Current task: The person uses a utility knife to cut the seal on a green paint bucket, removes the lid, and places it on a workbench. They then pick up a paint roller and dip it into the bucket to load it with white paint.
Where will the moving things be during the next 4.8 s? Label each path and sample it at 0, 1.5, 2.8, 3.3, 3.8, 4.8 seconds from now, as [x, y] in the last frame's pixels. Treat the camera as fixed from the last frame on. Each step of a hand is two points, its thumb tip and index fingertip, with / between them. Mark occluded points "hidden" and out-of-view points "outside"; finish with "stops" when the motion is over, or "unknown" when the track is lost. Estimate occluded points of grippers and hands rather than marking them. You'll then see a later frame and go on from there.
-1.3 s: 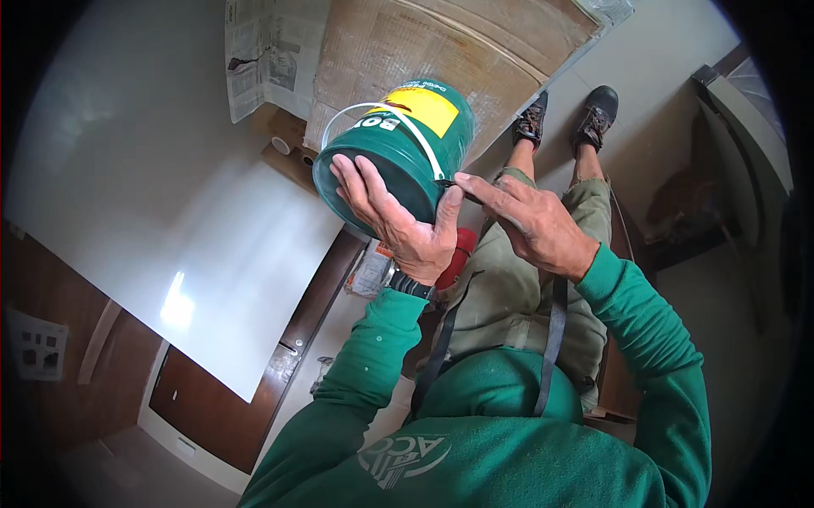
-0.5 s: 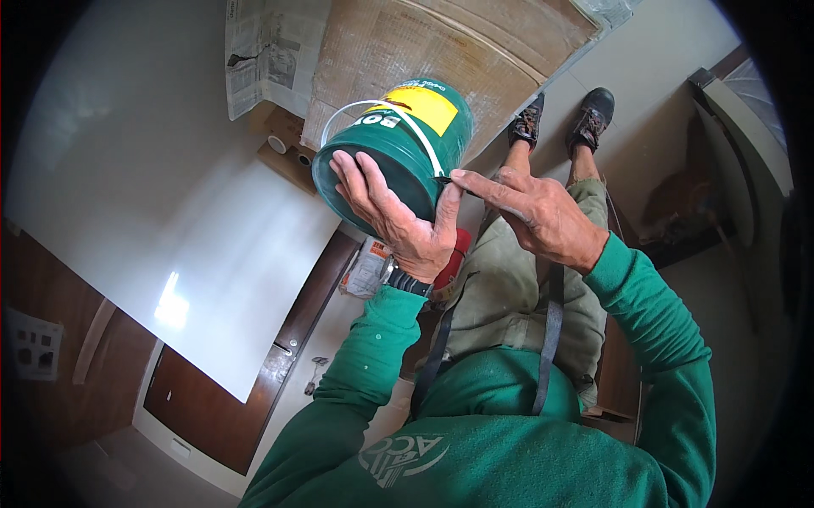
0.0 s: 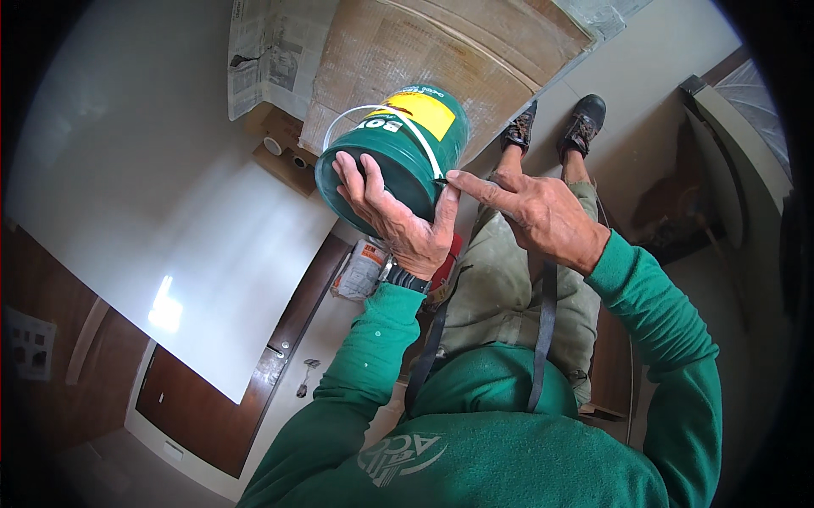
gray and red utility knife: [471, 190] [477, 190] [478, 206] [477, 198] [474, 191] [477, 201]
left hand: [455, 190]/[364, 154] [455, 179]/[366, 146] [461, 190]/[369, 149] [462, 184]/[362, 150] [454, 169]/[353, 146] [468, 183]/[359, 147]
right hand: [515, 204]/[459, 174] [516, 216]/[488, 178] [492, 228]/[479, 188] [477, 221]/[471, 187] [481, 208]/[471, 176] [485, 224]/[479, 192]

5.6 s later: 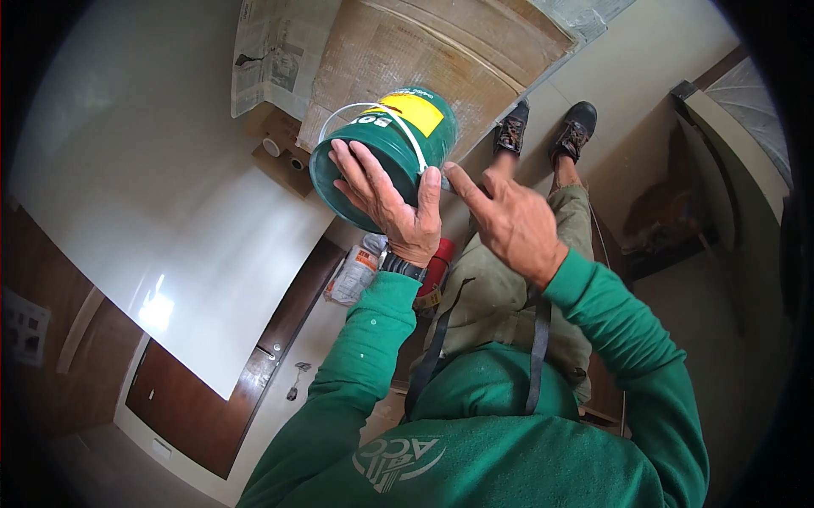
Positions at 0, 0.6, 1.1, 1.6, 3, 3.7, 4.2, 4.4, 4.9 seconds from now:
green paint bucket with yellow label: [384, 153] [385, 154] [392, 157] [396, 163] stops
gray and red utility knife: [455, 188] [448, 185] [485, 187] [455, 194] [453, 194] [442, 189] [435, 197] [436, 196] [430, 187]
right hand: [480, 210]/[455, 172] [475, 209]/[455, 173] [485, 207]/[488, 179] [458, 212]/[462, 191] [456, 214]/[452, 187] [453, 214]/[463, 174] [423, 218]/[436, 205] [424, 214]/[435, 210] [420, 211]/[436, 208]

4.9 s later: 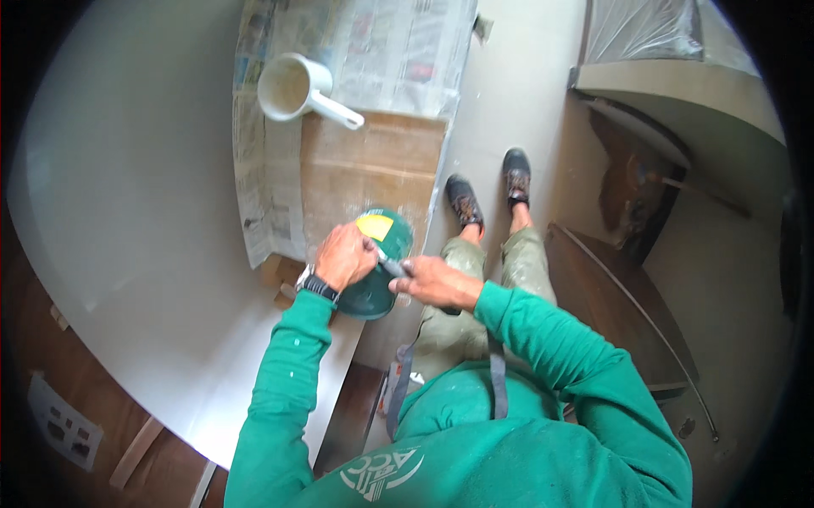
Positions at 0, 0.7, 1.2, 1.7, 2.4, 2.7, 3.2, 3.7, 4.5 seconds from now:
green paint bucket with yellow label: [373, 260] [372, 258] [361, 270] [353, 292] [347, 295] [348, 295] [361, 284] [377, 273] [373, 277]
gray and red utility knife: [397, 269] [396, 255] [411, 258] [392, 268] [382, 267] [381, 267] [411, 308] [427, 313] [424, 315]
green plastic seal strip: hidden hidden hidden hidden hidden hidden [330, 338] [342, 321] [340, 313]
left hand: [369, 250]/[366, 250] [348, 230]/[345, 228] [300, 196]/[305, 198] [312, 303]/[307, 295] [407, 421]/[402, 421] [400, 386]/[405, 391] [364, 353]/[365, 348] [367, 336]/[373, 327] [354, 321]/[350, 307]
right hand: [394, 286]/[409, 283] [374, 282]/[398, 251] [379, 286]/[396, 252] [371, 296]/[396, 265] [363, 298]/[385, 260] [365, 294]/[388, 267] [373, 290]/[398, 281] [389, 284]/[409, 281] [387, 286]/[408, 281]

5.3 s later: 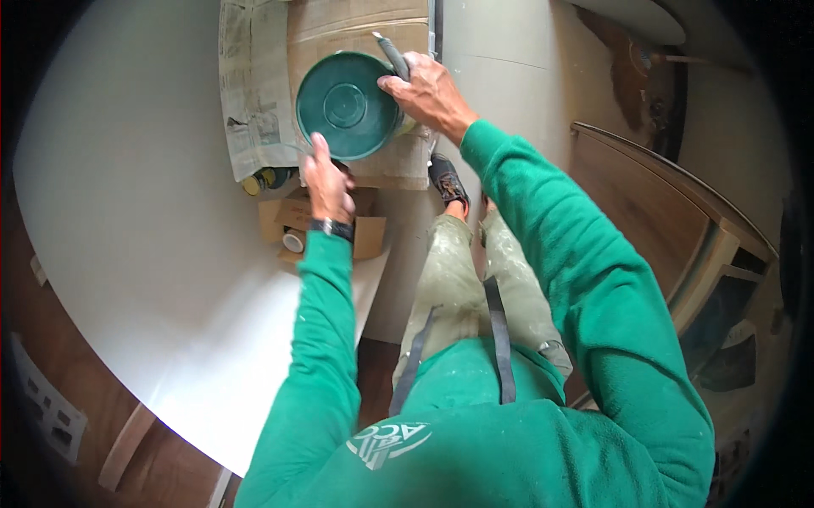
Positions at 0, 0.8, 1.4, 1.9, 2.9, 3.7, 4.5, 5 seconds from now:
green paint bucket with yellow label: [352, 104] [379, 102] [373, 99] [373, 98] [373, 100] [376, 99] [375, 95] [364, 88]
gray and red utility knife: [396, 60] [410, 174] [399, 147] [401, 144] [395, 164] [406, 158] [422, 158] [449, 82]
green plastic seal strip: [299, 149] [352, 120] [326, 123] [327, 123] [340, 125] [353, 127] [364, 130] [377, 119]
green plastic seal strip: hidden hidden hidden hidden hidden hidden [405, 123] [415, 69]
left hand: [315, 135]/[333, 152] [340, 66]/[319, 52] [335, 67]/[312, 57] [333, 65]/[313, 57] [334, 67]/[316, 56] [338, 68]/[321, 56] [341, 73]/[326, 60] [346, 77]/[329, 62]
right hand: [380, 81]/[401, 75] [417, 176]/[410, 155] [409, 155]/[402, 133] [412, 153]/[411, 129] [393, 175]/[410, 135] [402, 155]/[406, 147] [406, 118]/[407, 132] [423, 55]/[432, 63]

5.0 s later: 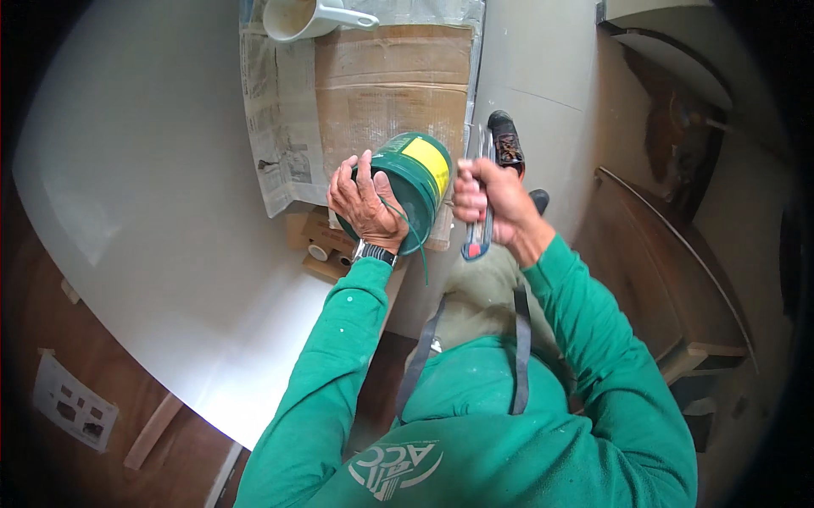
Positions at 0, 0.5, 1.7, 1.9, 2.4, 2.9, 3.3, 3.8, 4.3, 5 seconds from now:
green paint bucket with yellow label: [399, 188] [392, 186] [376, 186] [387, 186] [398, 191] [408, 199] [411, 209] [389, 180] stops
gray and red utility knife: [480, 197] [425, 107] [398, 92] stops
green plastic seal strip: [410, 225] [415, 222] [407, 180] [383, 210] [350, 196] [336, 229] [332, 232] [318, 190] [310, 194] [322, 177]
green plastic seal strip: [449, 182] [390, 114] [387, 171] [400, 143] [398, 104] [420, 131] [422, 138] [432, 145] [422, 108] [410, 163]
left hand: [382, 175]/[365, 153] [396, 179]/[369, 156] [372, 198]/[379, 188] [341, 197]/[338, 187] [346, 182]/[357, 185] [337, 211]/[362, 210] [333, 227]/[354, 228] [327, 173]/[342, 175] [331, 174]/[344, 178] [340, 166]/[351, 164]
right hand: [459, 165]/[466, 176] [393, 86]/[406, 95] [404, 191]/[380, 175] [397, 136]/[399, 147] [406, 112]/[400, 123] [430, 134]/[422, 151] [433, 141]/[427, 155] [443, 151]/[437, 160] [429, 116]/[423, 131] [399, 177]/[414, 161]

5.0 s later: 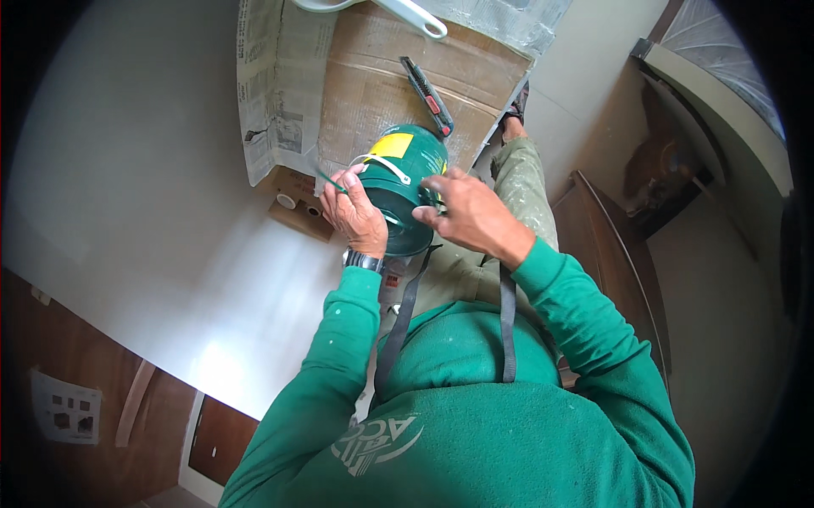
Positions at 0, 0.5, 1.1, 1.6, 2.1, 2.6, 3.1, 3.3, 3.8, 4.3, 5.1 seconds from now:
green paint bucket with yellow label: [399, 187] [399, 194] [411, 200] [413, 192] [414, 184] [414, 193] [407, 195] [401, 201] [371, 223] stops
green plastic seal strip: [333, 182] [363, 206] [394, 232] [403, 237] [397, 237] [390, 237] [383, 236] [380, 236] [371, 233] [348, 278] [428, 315]
green plastic seal strip: [432, 194] [437, 162] [446, 137] [451, 138] [466, 137] [472, 150] [479, 164] [441, 179] [380, 206] [348, 278] [438, 315]
left hand: [357, 177]/[364, 169] [401, 200]/[402, 177] [408, 188]/[401, 156] [408, 185]/[399, 155] [410, 184]/[410, 149] [401, 197]/[407, 153] [400, 197]/[403, 168] [386, 178]/[389, 169] [373, 229]/[376, 212] [354, 288]/[354, 281] [443, 317]/[443, 311]
right hand: [421, 210]/[435, 190] [426, 197]/[435, 189] [420, 202]/[446, 182] [425, 192]/[455, 177] [428, 183]/[455, 163] [422, 187]/[448, 168] [442, 181]/[447, 174] [419, 202]/[430, 194] [386, 216]/[397, 194] [546, 232]/[555, 228] [372, 264]/[375, 251]

